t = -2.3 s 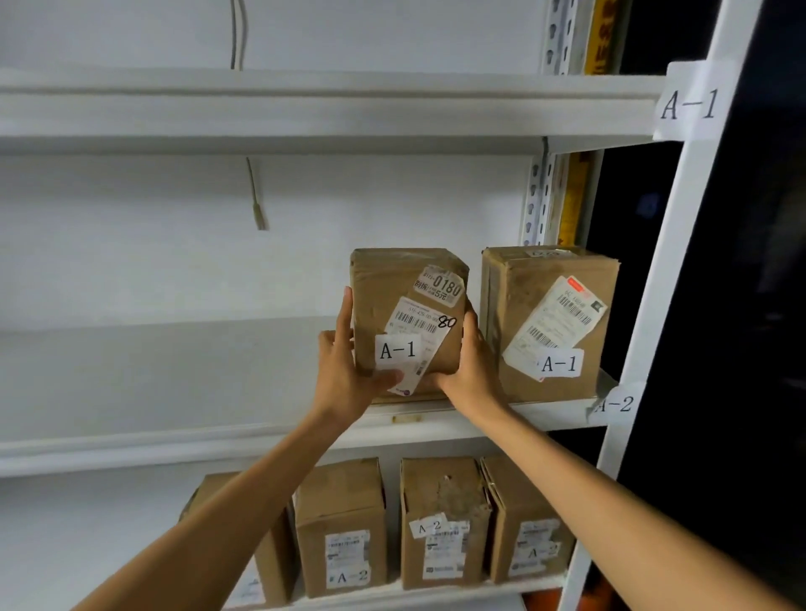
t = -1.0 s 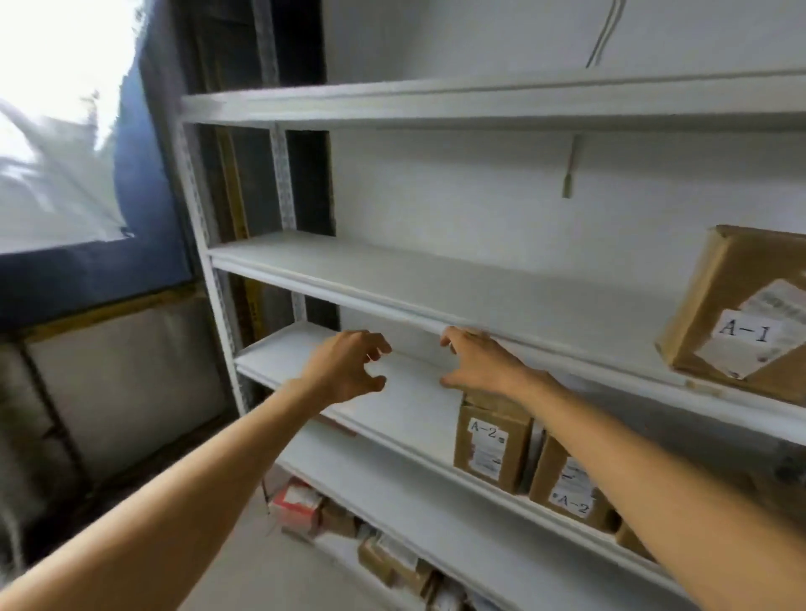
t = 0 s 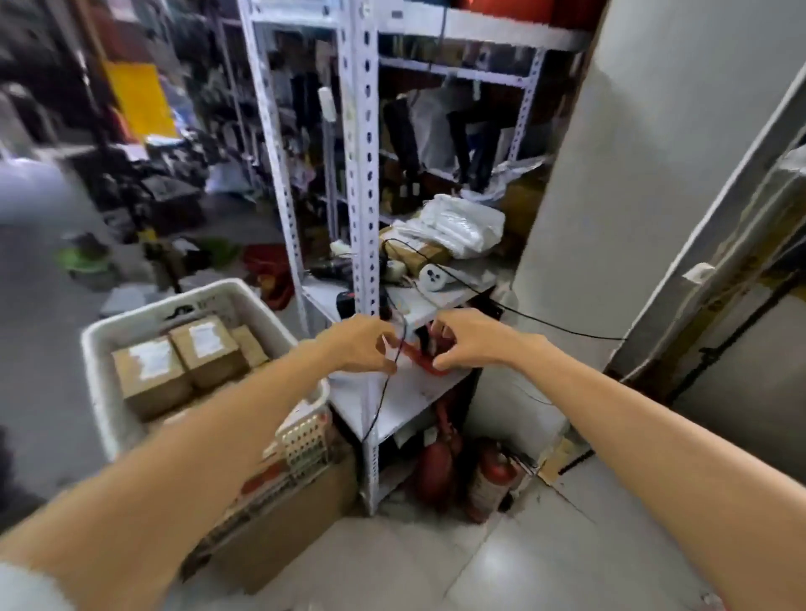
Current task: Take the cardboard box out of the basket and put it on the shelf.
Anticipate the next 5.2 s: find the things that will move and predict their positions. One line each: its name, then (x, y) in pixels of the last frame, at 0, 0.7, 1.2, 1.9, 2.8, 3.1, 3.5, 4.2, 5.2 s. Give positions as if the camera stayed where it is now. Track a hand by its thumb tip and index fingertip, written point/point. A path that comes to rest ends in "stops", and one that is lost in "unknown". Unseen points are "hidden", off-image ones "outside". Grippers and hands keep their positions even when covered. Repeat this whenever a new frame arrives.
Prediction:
tall A-1 cardboard box with long white label: (208, 349) (208, 349) (208, 349) (208, 349) (208, 338) (207, 338) (228, 358) (198, 313) (128, 223)
left hand: (398, 372)/(394, 351) (173, 383)/(164, 371) (161, 345)/(157, 337) (180, 327)/(173, 324) (181, 346)/(182, 343) (176, 334)/(180, 325) (213, 347)/(218, 321) (190, 313)/(180, 315) (133, 227)/(49, 191)
right hand: (437, 363)/(446, 338) (215, 361)/(210, 336) (213, 324)/(211, 309) (214, 310)/(208, 300) (183, 362)/(216, 324) (195, 360)/(223, 319) (259, 348)/(211, 334) (198, 294)/(216, 280) (134, 242)/(152, 192)

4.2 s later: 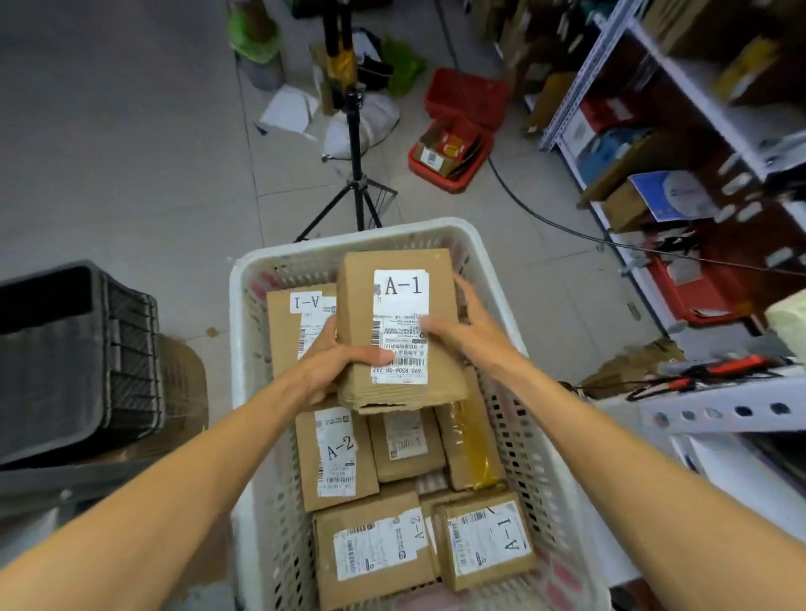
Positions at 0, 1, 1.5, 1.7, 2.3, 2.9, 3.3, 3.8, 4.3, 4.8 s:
tall A-1 cardboard box with long white label: (399, 328) (366, 333) outside hidden hidden hidden hidden hidden hidden hidden
left hand: (397, 367)/(369, 320) (430, 573)/outside unknown
right hand: (418, 322)/(448, 273) (388, 516)/(506, 178) unknown

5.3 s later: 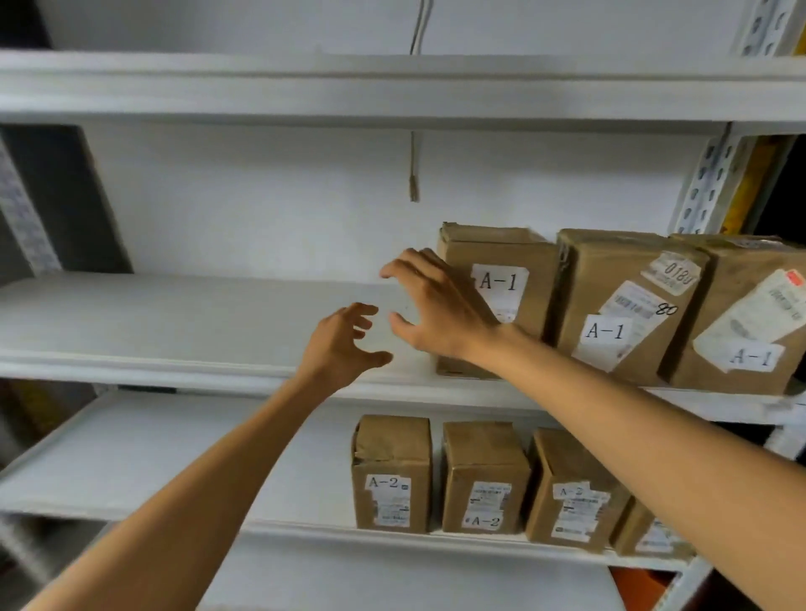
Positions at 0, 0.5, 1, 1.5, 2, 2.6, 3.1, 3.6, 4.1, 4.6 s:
left hand: (396, 357)/(378, 309) outside unknown
right hand: (392, 315)/(388, 278) outside unknown

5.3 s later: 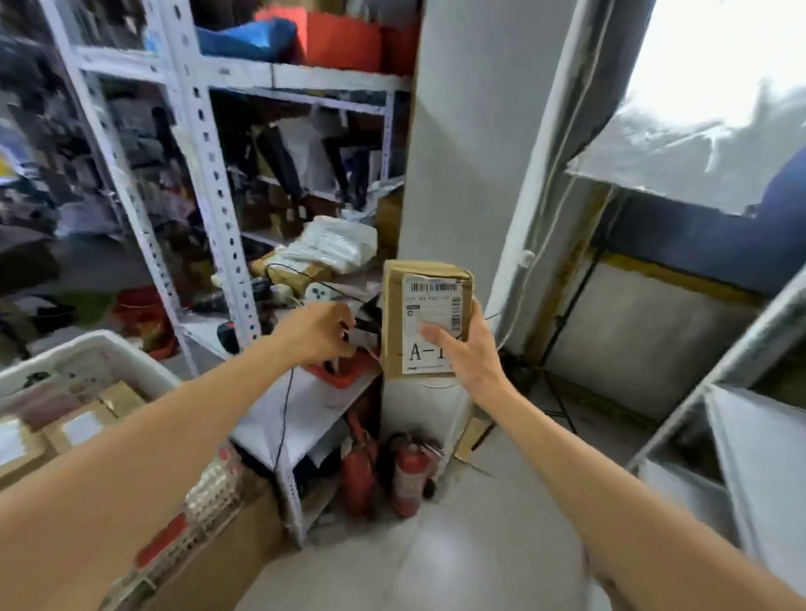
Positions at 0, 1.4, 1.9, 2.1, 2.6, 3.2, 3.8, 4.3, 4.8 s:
small A-1 cardboard box: (428, 320) outside hidden hidden outside hidden hidden hidden hidden
left hand: (356, 351)/(349, 328) outside outside outside outside (528, 336)/(528, 319) (79, 416)/(72, 395) outside outside

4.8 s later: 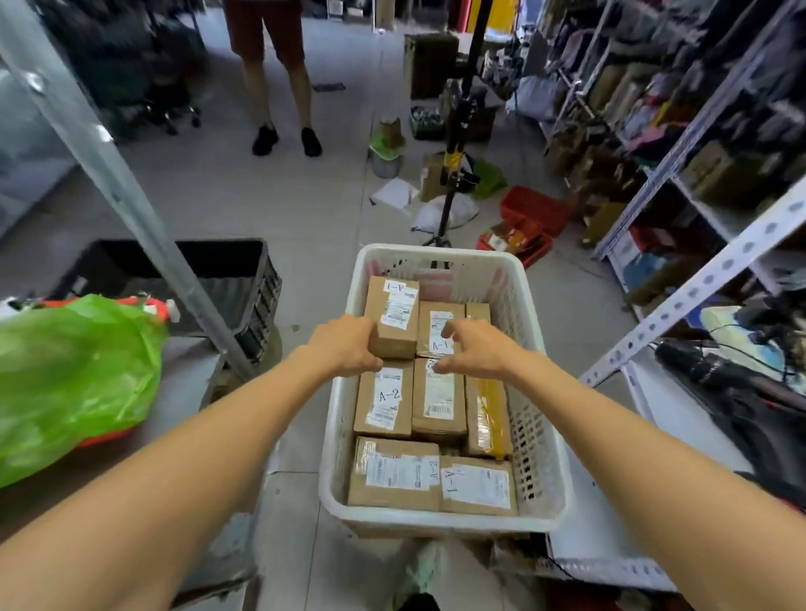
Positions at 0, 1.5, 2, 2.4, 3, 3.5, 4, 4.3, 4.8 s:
A-1 cardboard box with two overlapping white labels: (392, 315) (434, 322) (431, 279) (453, 237) (640, 527) hidden hidden hidden hidden
left hand: (382, 362)/(374, 339) (431, 345)/(405, 312) (432, 308)/(392, 255) (439, 287)/(403, 191) (577, 603)/(560, 356) unknown
right hand: (430, 362)/(440, 330) (431, 347)/(456, 321) (428, 308)/(470, 261) (440, 284)/(526, 206) outside unknown

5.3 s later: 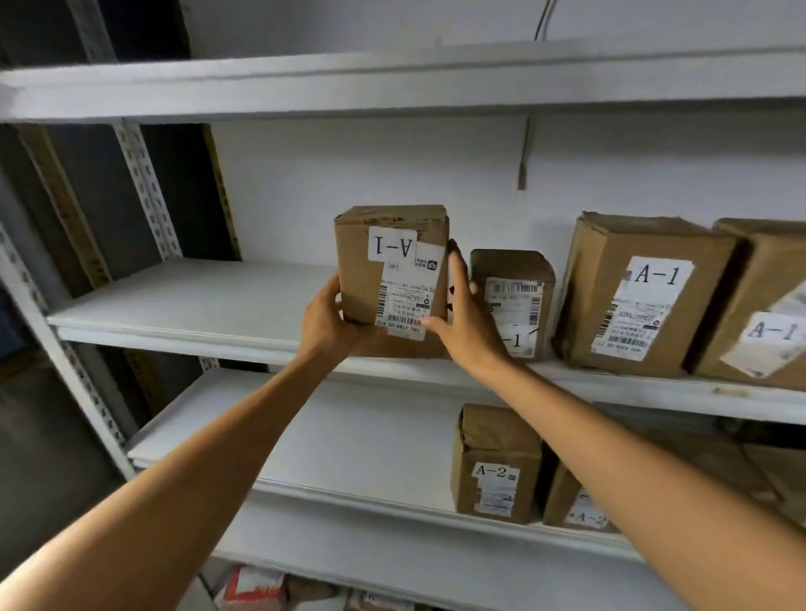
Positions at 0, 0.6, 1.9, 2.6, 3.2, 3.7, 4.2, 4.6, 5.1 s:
A-1 cardboard box with two overlapping white labels: (393, 280) (409, 282) (406, 286) (360, 337) hidden hidden hidden hidden hidden
left hand: (387, 329)/(359, 276) (403, 328)/(372, 276) (353, 330)/(338, 289) outside unknown
right hand: (424, 318)/(454, 247) (444, 303)/(451, 217) (432, 294)/(404, 230) (52, 469)/(40, 421) unknown

